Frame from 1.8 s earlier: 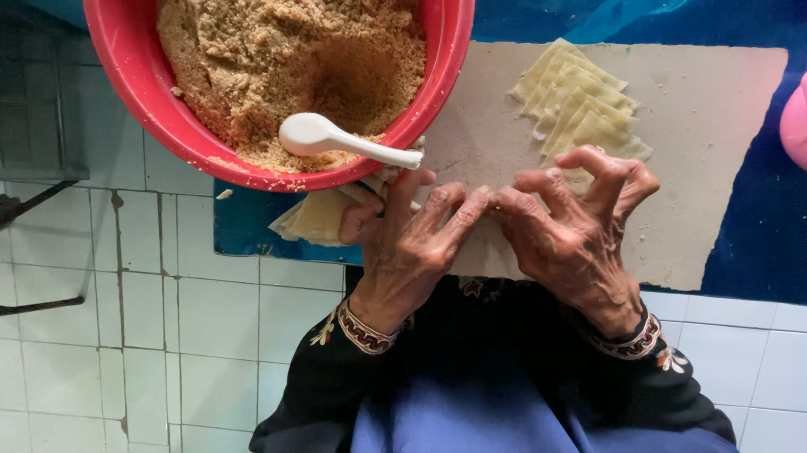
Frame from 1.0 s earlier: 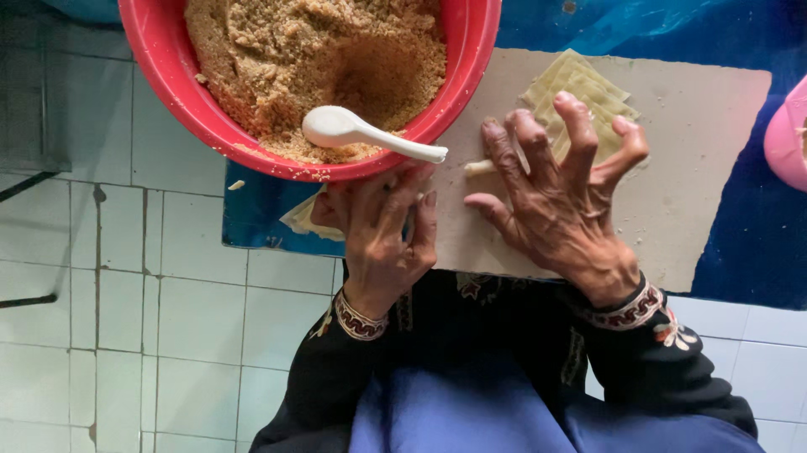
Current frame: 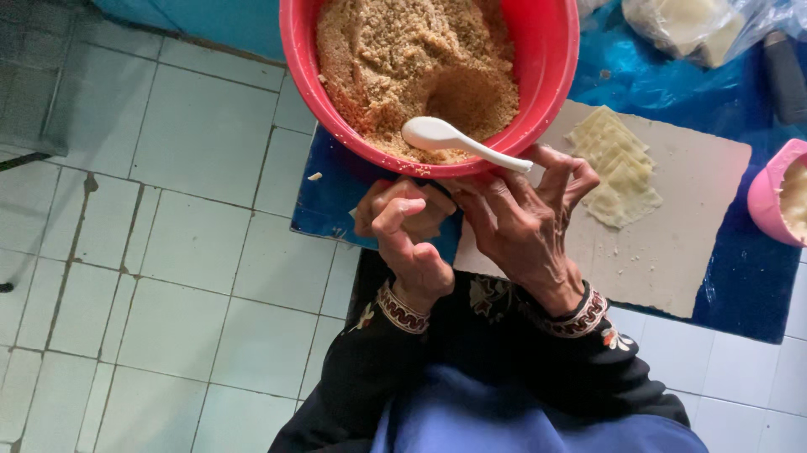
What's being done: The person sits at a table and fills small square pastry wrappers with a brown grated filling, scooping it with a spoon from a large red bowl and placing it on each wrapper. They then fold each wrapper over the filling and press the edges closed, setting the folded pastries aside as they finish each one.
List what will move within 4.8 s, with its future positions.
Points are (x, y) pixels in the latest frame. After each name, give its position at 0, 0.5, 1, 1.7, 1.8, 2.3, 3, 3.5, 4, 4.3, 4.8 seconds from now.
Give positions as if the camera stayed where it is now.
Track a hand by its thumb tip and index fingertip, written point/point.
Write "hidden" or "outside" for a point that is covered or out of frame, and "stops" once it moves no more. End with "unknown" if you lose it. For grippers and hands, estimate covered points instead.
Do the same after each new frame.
small rolled pastry: (492, 194) (453, 202) stops
left hand: (431, 251)/(417, 200) (420, 248)/(406, 195) (384, 207)/(361, 170) (406, 197)/(371, 165) (403, 196)/(370, 165) (378, 197)/(351, 172) (357, 188)/(333, 165) (351, 193)/(330, 171) (445, 287)/(427, 272) (373, 250)/(367, 248) (423, 353)/(413, 360)
right hand: (458, 193)/(463, 170) (654, 259)/(661, 252) (637, 255)/(651, 240) (646, 254)/(654, 251) (640, 253)/(653, 263) (635, 247)/(652, 246) (621, 256)/(627, 251) (613, 262)/(620, 251) (610, 246)/(624, 229) (613, 234)/(627, 224) (614, 240)/(627, 230)

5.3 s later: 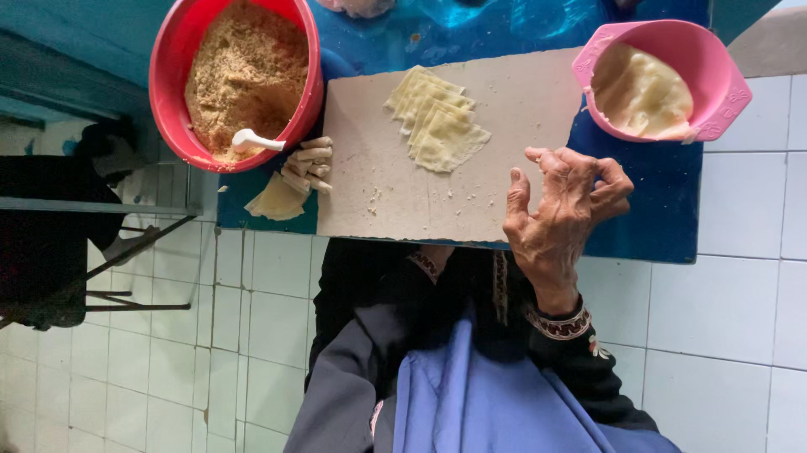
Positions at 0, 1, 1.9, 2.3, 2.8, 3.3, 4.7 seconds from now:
left hand: (491, 230)/(473, 201) (514, 278)/(511, 259) (487, 325)/(490, 321) (474, 340)/(469, 333) (419, 353)/(418, 350) (364, 239)/(335, 202) (377, 239)/(346, 197)
right hand: (516, 174)/(532, 162) (516, 180)/(532, 162) (514, 182)/(528, 165) (517, 182)/(532, 163) (521, 177)/(535, 160) (529, 188)/(541, 172) (559, 205)/(568, 197)

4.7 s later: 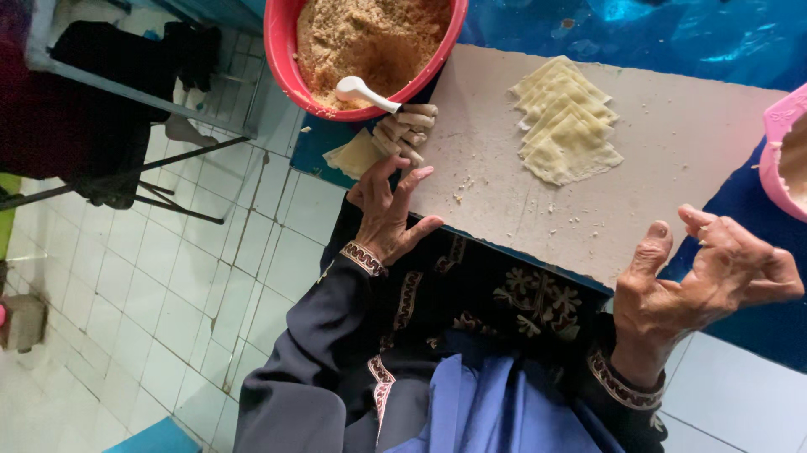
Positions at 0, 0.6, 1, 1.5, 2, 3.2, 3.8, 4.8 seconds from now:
square pastry wrapper: (571, 150) (571, 150) (571, 150) (571, 150) (571, 150) (612, 173) (599, 171) (602, 167)
left hand: (444, 223)/(427, 171) (450, 223)/(432, 171) (456, 223)/(439, 168) (457, 215)/(434, 159) (391, 299)/(403, 235) (540, 213)/(574, 163) (526, 208)/(559, 168) (568, 175)/(572, 161)
right hand: (661, 251)/(675, 246) (684, 252)/(689, 243) (681, 244)/(690, 235) (649, 218)/(667, 206) (654, 198)/(675, 189) (611, 218)/(617, 200) (597, 219)/(611, 203) (613, 197)/(621, 179)

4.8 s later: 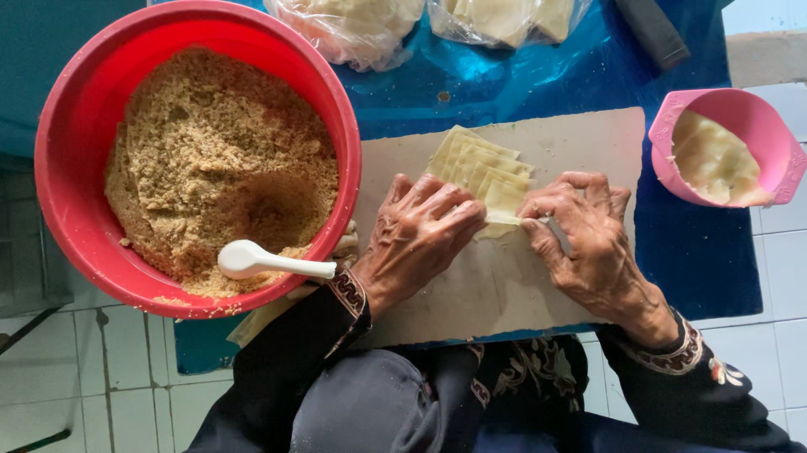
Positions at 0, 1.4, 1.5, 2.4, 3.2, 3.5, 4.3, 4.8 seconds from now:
white plastic spoon: (272, 262) (272, 262) (272, 262) (274, 201) (458, 227) (469, 272) (474, 283) (282, 201)
square pastry wrapper: (503, 208) (453, 273) (456, 273) (428, 285) stops
left hand: (481, 227)/(479, 214) (408, 316)/(413, 290) (411, 316)/(417, 288) (431, 287)/(414, 262) (408, 299)/(403, 279) (418, 309)/(413, 284) (360, 363)/(350, 333) (224, 290)/(173, 274)
right hand: (523, 229)/(524, 212) (475, 315)/(459, 295) (485, 307)/(473, 292) (329, 193)/(317, 182) (517, 205)/(503, 199) (517, 270)/(508, 258) (536, 287)/(523, 280) (324, 189)/(309, 180)

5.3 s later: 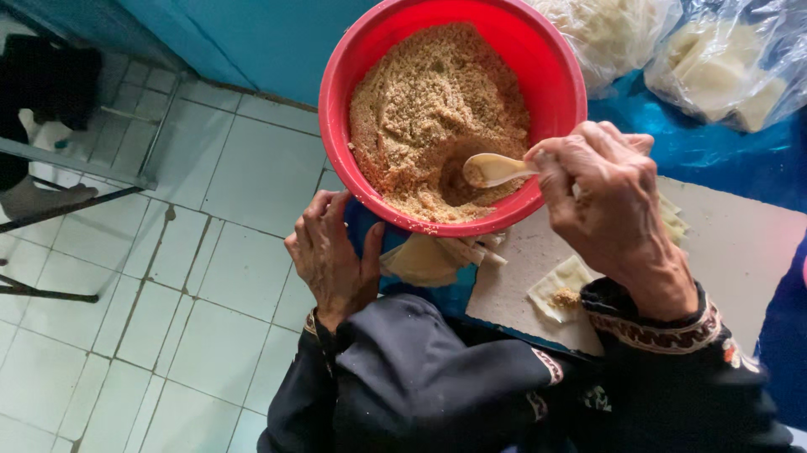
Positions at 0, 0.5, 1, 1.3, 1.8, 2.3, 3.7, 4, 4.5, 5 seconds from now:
white plastic spoon: (514, 170) (568, 186) (621, 286) (587, 300) (568, 306) (580, 298) (528, 170) (510, 175) stops
left hand: (384, 225)/(345, 189) (386, 218)/(350, 184) (368, 219)/(331, 191) (357, 221)/(323, 191) (350, 218)/(314, 186) (341, 213)/(310, 185) (371, 203)/(349, 168) (376, 202)/(349, 167) (364, 197)/(334, 168) (356, 199)/(326, 170)
right hand: (540, 157)/(536, 158) (617, 176)/(599, 176) (665, 290)/(658, 283) (627, 312)/(628, 303) (617, 331)/(606, 323) (619, 321)/(618, 310) (541, 224)/(556, 175) (686, 320)/(699, 299) (727, 323)/(739, 308) (718, 321)/(722, 307)

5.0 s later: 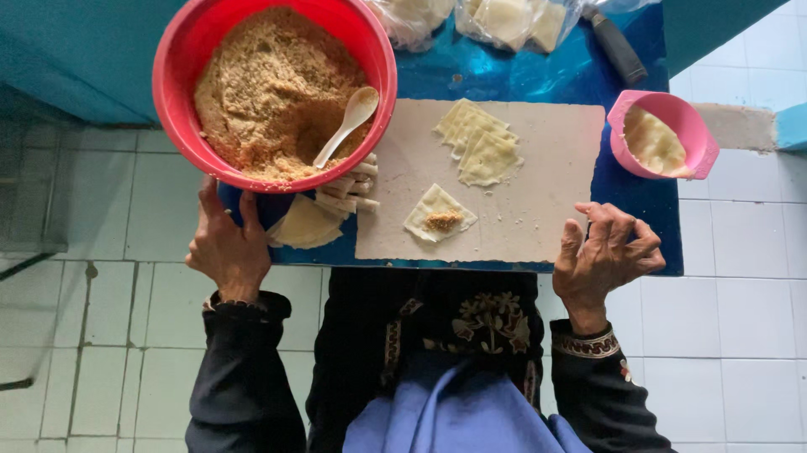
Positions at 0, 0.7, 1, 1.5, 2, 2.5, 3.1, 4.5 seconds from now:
square pastry wrapper: (439, 215) (439, 215) (439, 215) (435, 216) (431, 215) (430, 212) (429, 207) (429, 200)
left hand: (248, 192)/(210, 170) (313, 244)/(295, 241) (407, 245)/(393, 224) (405, 234)/(401, 228) (416, 237)/(414, 231) (419, 243)/(423, 233) (422, 235)/(420, 224) (426, 231)/(427, 211)
right hand: (572, 217)/(579, 207) (554, 227)/(563, 223) (476, 238)/(479, 226) (466, 232)/(471, 220) (448, 248)/(443, 225) (445, 243)/(446, 221) (449, 243)/(438, 228) (443, 227)/(440, 214)

